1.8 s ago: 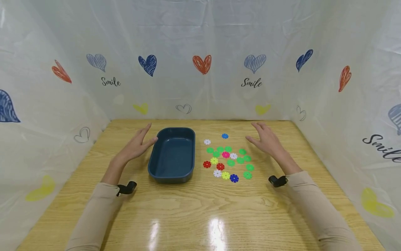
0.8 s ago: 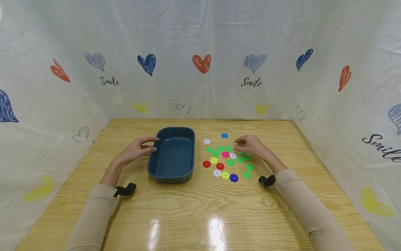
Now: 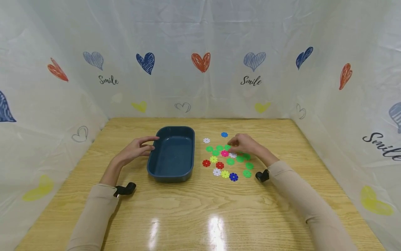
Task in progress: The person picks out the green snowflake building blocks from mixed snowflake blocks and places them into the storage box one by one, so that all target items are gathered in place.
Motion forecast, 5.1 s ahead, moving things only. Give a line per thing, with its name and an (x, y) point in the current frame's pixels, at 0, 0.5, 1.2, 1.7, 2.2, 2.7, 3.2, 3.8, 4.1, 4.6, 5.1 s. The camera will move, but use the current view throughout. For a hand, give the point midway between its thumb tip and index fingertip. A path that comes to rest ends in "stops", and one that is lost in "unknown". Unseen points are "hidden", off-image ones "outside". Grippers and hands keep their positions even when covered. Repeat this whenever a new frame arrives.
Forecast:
dark blue storage box: (172, 153) (173, 154) (178, 154) (179, 154) stops
green snowflake block: (227, 148) (228, 148) (228, 148) (227, 146) (213, 135) (191, 133) (181, 136) (177, 139) (178, 141) (177, 142) (176, 144)
right hand: (227, 150) (226, 150) (227, 151) (227, 149) (212, 138) (189, 136) (179, 139) (176, 141) stops

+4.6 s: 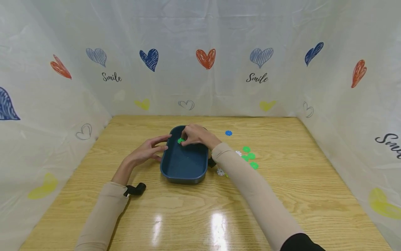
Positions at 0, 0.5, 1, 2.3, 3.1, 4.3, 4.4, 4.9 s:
right hand: (179, 143) (179, 143) (181, 133) (224, 145) (223, 148) stops

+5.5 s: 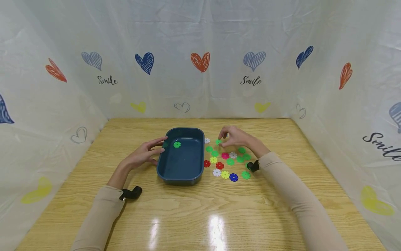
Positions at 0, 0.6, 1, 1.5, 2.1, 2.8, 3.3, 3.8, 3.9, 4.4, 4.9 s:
green snowflake block: (218, 142) (213, 138) (204, 135) (189, 139) (179, 144) (176, 147) (176, 148) stops
right hand: (218, 144) (212, 139) (203, 138) (188, 140) (179, 145) (175, 147) (175, 150) (175, 150) (175, 149) (186, 136) (215, 141)

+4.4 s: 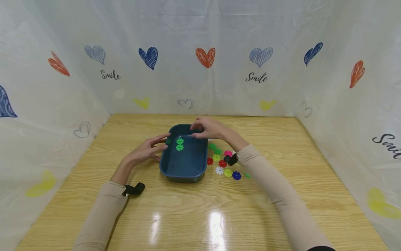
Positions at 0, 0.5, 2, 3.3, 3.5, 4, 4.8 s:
green snowflake block: (245, 149) (245, 149) (245, 148) (244, 148) (244, 148) (242, 148) (235, 140)
right hand: (189, 134) (219, 139) (244, 149) (244, 149) (243, 150) (243, 147) (234, 140)

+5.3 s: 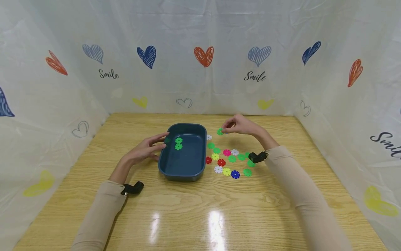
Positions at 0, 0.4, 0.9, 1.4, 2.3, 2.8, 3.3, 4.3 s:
green snowflake block: (220, 132) (206, 130) (190, 135) (181, 145) (179, 151) stops
right hand: (221, 132) (207, 130) (190, 135) (179, 144) (177, 150) (177, 150) (178, 145) (236, 149)

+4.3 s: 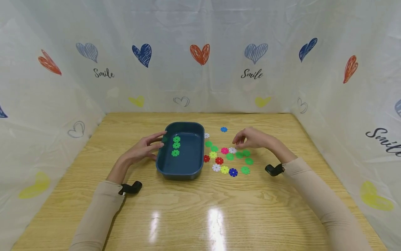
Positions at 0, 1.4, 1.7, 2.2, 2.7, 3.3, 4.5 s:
right hand: (234, 147) (246, 153) (246, 154) (246, 155) (247, 154) (246, 152) (242, 158)

